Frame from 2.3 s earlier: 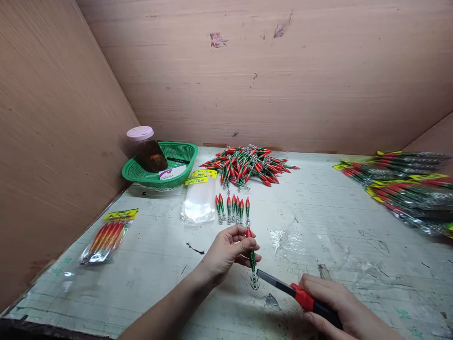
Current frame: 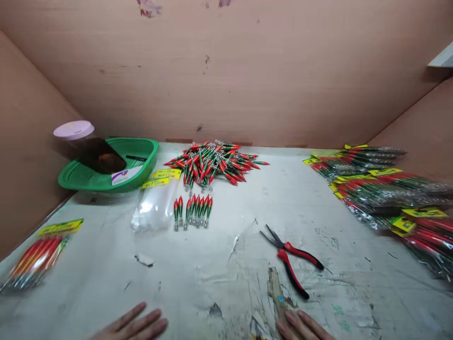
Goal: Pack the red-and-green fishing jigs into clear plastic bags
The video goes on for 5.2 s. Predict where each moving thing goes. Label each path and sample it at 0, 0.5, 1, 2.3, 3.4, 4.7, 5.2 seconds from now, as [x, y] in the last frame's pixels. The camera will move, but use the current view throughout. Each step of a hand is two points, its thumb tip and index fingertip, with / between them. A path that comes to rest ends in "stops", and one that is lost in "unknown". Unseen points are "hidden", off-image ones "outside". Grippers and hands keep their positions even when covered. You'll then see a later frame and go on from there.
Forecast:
red-and-green fishing jig: hidden hidden hidden [201, 212] [216, 240] [219, 216] [212, 217]
red-and-green fishing jig: hidden hidden hidden [238, 210] [223, 241] [227, 218] [216, 215]

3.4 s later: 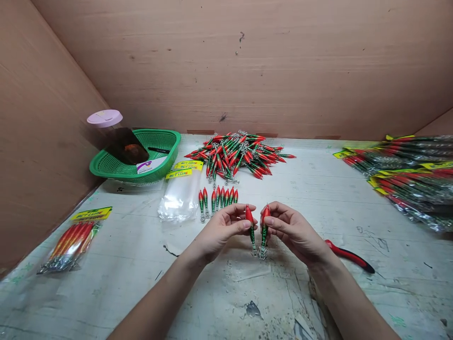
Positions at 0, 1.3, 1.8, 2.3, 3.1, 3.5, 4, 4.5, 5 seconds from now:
red-and-green fishing jig: [251, 230] [246, 207] [239, 208] stops
red-and-green fishing jig: [265, 230] [258, 210] [245, 206] stops
red-and-green fishing jig: hidden hidden hidden hidden hidden [258, 125] [247, 169] [263, 206] [278, 222]
red-and-green fishing jig: hidden hidden hidden hidden hidden hidden [280, 140] [303, 201] [315, 227]
left hand: [254, 224]/[255, 209] [250, 200]/[249, 191] [239, 189]/[240, 183] [235, 179]/[233, 175] [268, 139]/[261, 134] [266, 123]/[259, 123] [250, 157]/[243, 160] [268, 193]/[264, 185] [285, 207]/[283, 194]
right hand: [265, 220]/[264, 216] [251, 195]/[253, 197] [246, 184]/[248, 186] [264, 165]/[267, 163] [259, 159]/[261, 159] [262, 150]/[264, 150] [274, 138]/[275, 135] [293, 179]/[287, 181] [301, 203]/[294, 200]

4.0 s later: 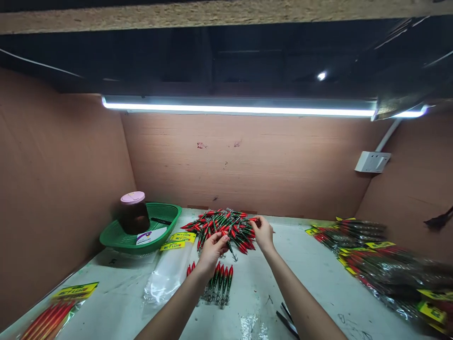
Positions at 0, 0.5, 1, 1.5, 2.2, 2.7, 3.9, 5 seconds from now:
red-and-green fishing jig: [229, 244] [236, 276] [245, 289] [235, 282] stops
red-and-green fishing jig: [252, 221] [252, 268] [255, 285] [248, 285] [242, 283] stops
red-and-green fishing jig: hidden hidden hidden hidden hidden [226, 246] [235, 257] [255, 285]
red-and-green fishing jig: hidden hidden hidden hidden hidden [240, 217] [263, 263] [264, 286]
left hand: [230, 233]/[228, 235] [238, 263]/[240, 258] [246, 273]/[250, 266] [239, 274]/[237, 269] [231, 238]/[226, 234] [228, 233]/[227, 242] [231, 251]/[232, 238] [261, 271]/[259, 263]
right hand: [251, 217]/[252, 215] [254, 253]/[254, 254] [256, 271]/[256, 270] [241, 269]/[245, 274] [237, 230]/[240, 228] [237, 223]/[237, 219] [265, 257]/[261, 243] [254, 268]/[256, 271]

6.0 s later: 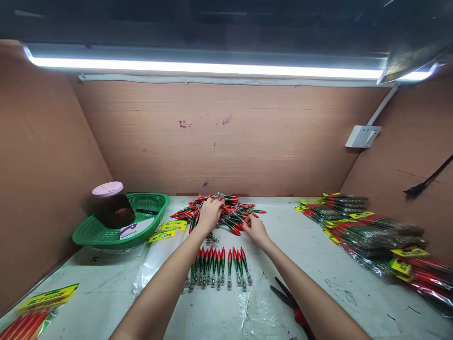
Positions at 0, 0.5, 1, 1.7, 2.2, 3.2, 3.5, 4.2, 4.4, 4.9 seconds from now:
red-and-green fishing jig: hidden [221, 207] [222, 196] [270, 256] [273, 256] [246, 260] stops
red-and-green fishing jig: [242, 220] [256, 216] [281, 225] [278, 258] [278, 260] [261, 261] stops
red-and-green fishing jig: hidden hidden hidden hidden hidden hidden hidden [234, 215] [235, 208] [271, 243]
red-and-green fishing jig: hidden hidden hidden hidden hidden hidden [247, 215] [276, 222] [281, 230] [283, 241]
left hand: [224, 209]/[223, 205] [224, 202]/[222, 199] [222, 185]/[220, 185] [266, 246]/[267, 240] [273, 248]/[271, 249] [244, 239]/[241, 232] [249, 230]/[247, 223] [237, 209]/[236, 208] [242, 203]/[241, 202] [276, 235]/[270, 229]
right hand: [240, 222]/[242, 219] [260, 212]/[258, 213] [292, 228]/[290, 228] [280, 249]/[268, 237] [278, 250]/[268, 240] [246, 235]/[248, 232] [240, 218]/[242, 214] [278, 223]/[275, 221] [285, 225]/[278, 225] [284, 231]/[273, 226]

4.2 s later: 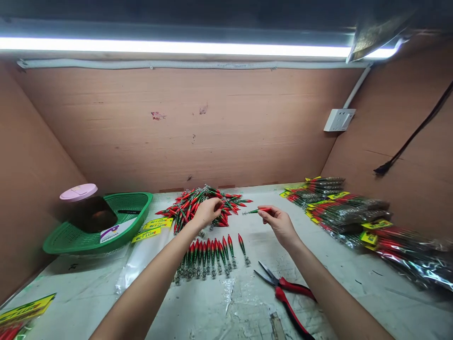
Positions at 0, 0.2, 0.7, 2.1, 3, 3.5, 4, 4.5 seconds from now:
red-and-green fishing jig: [217, 207] [218, 200] [248, 231] [250, 243] [243, 245] [243, 245] [243, 245] hidden
red-and-green fishing jig: [257, 211] [260, 217] [259, 228] [261, 236] [249, 244] [249, 244] [249, 244] hidden
red-and-green fishing jig: hidden hidden hidden hidden hidden [206, 203] [215, 215] [237, 228]
red-and-green fishing jig: hidden hidden hidden hidden hidden [235, 202] [242, 199] [249, 226]
left hand: [222, 201]/[221, 200] [225, 194]/[225, 194] [253, 223]/[250, 218] [254, 226]/[250, 225] [230, 217]/[230, 212] [209, 195]/[212, 198] [212, 206]/[214, 205] [236, 217]/[239, 213]
right hand: [259, 210]/[258, 209] [264, 212]/[260, 213] [261, 218]/[252, 214] [252, 223]/[252, 225] [229, 208]/[232, 204] [235, 201]/[237, 197] [243, 195]/[240, 196] [251, 217]/[246, 213]

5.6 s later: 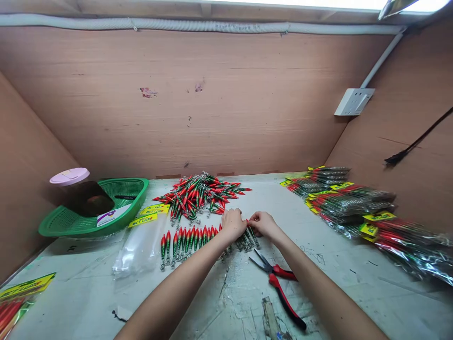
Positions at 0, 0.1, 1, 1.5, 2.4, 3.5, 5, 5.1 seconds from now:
red-and-green fishing jig: hidden hidden [199, 195] [192, 200] [197, 224] [208, 241] [182, 276] [182, 276]
red-and-green fishing jig: hidden hidden [220, 206] [213, 225] [216, 223] [218, 240] [217, 279] [202, 273]
left hand: [245, 217]/[240, 213] [239, 213]/[234, 208] [204, 187]/[204, 186] [197, 196]/[193, 194] [199, 217]/[201, 213] [214, 232]/[212, 226] [193, 240]/[195, 237] [174, 235]/[178, 224]
right hand: [246, 217]/[247, 217] [244, 214]/[244, 212] [221, 198]/[222, 196] [211, 216]/[213, 213] [211, 223]/[220, 217] [214, 235]/[219, 230] [206, 271]/[212, 274] [195, 272]/[197, 276]

